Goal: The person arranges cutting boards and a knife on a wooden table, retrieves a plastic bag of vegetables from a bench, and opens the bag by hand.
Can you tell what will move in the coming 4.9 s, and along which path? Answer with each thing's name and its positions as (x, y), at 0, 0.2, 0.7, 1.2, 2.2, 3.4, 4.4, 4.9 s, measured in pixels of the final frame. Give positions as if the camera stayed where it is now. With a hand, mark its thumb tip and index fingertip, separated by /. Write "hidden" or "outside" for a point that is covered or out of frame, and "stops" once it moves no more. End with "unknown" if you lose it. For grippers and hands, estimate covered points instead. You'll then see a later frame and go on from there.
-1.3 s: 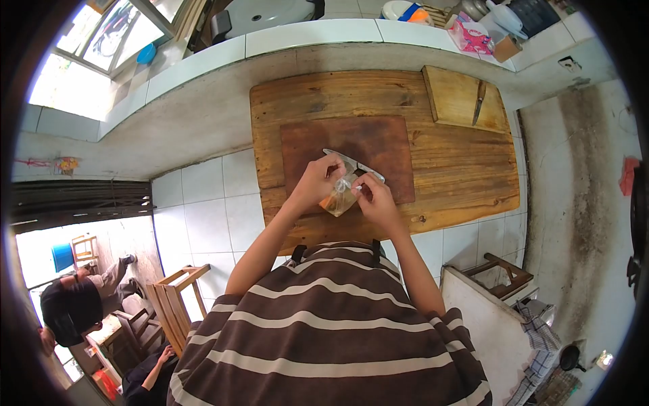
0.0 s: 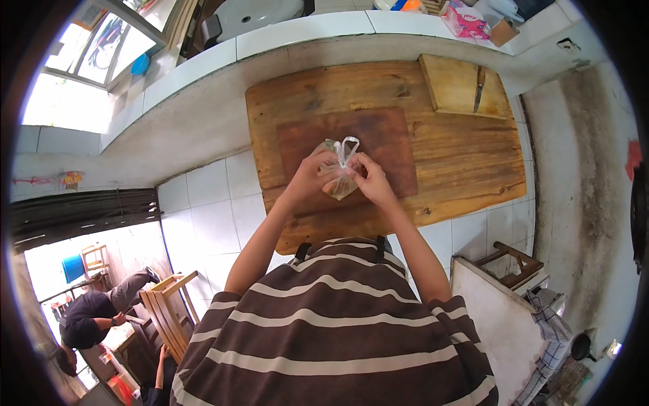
clear plastic bag of vegetables: (340, 175) (338, 174) (339, 173) (332, 171) (334, 171) (315, 85) (318, 88) (319, 90)
left hand: (340, 172)/(341, 160) (338, 173)/(336, 163) (332, 174)/(331, 168) (307, 159)/(306, 155) (306, 148)/(321, 153) (285, 80)/(299, 79) (289, 81)/(294, 87) (292, 85)/(296, 84)
right hand: (347, 172)/(350, 168) (347, 172)/(351, 168) (349, 175)/(354, 166) (361, 170)/(350, 159) (346, 160)/(349, 148) (319, 88)/(311, 73) (311, 106)/(313, 84) (317, 109)/(315, 83)

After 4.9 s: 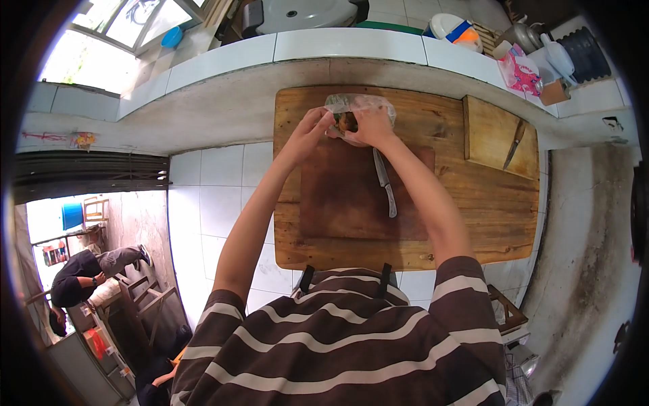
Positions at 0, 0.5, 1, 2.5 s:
left hand: (329, 114)/(333, 110) (328, 108)/(332, 115) (320, 110)/(328, 120) (317, 108)/(329, 105)
right hand: (349, 134)/(353, 105) (339, 131)/(345, 106) (339, 127)/(344, 105) (356, 112)/(359, 96)

